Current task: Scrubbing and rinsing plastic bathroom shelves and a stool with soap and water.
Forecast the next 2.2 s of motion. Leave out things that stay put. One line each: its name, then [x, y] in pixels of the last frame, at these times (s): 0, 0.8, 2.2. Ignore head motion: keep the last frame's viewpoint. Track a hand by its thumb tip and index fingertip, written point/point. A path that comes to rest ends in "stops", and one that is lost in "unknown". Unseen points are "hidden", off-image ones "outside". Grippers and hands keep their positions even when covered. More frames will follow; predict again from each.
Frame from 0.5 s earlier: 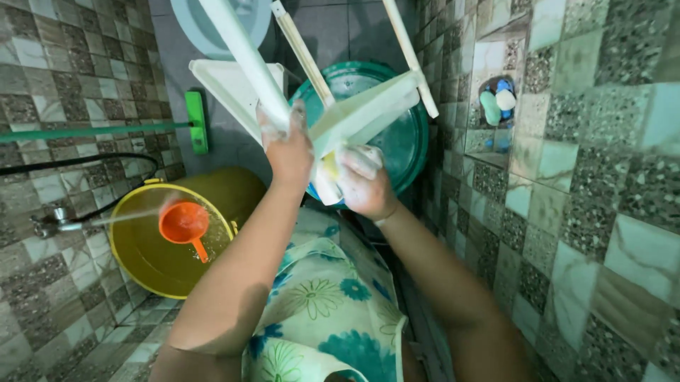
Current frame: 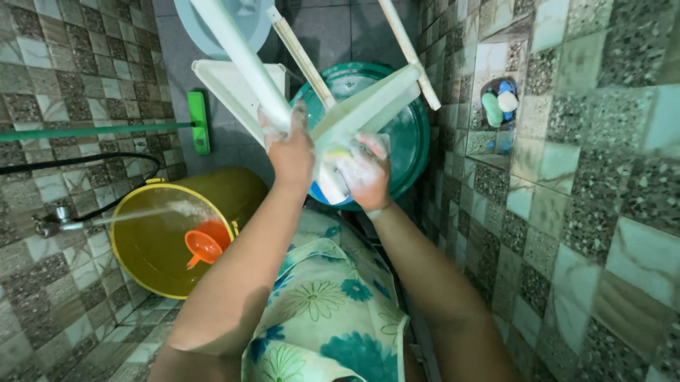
soapy yellow sponge: [342, 157] [361, 188] [386, 127]
left hand: [300, 109]/[272, 96] [304, 105]/[271, 94] [291, 127]/[269, 112]
right hand: [342, 163]/[346, 152] [365, 199]/[365, 202] [382, 137]/[385, 127]

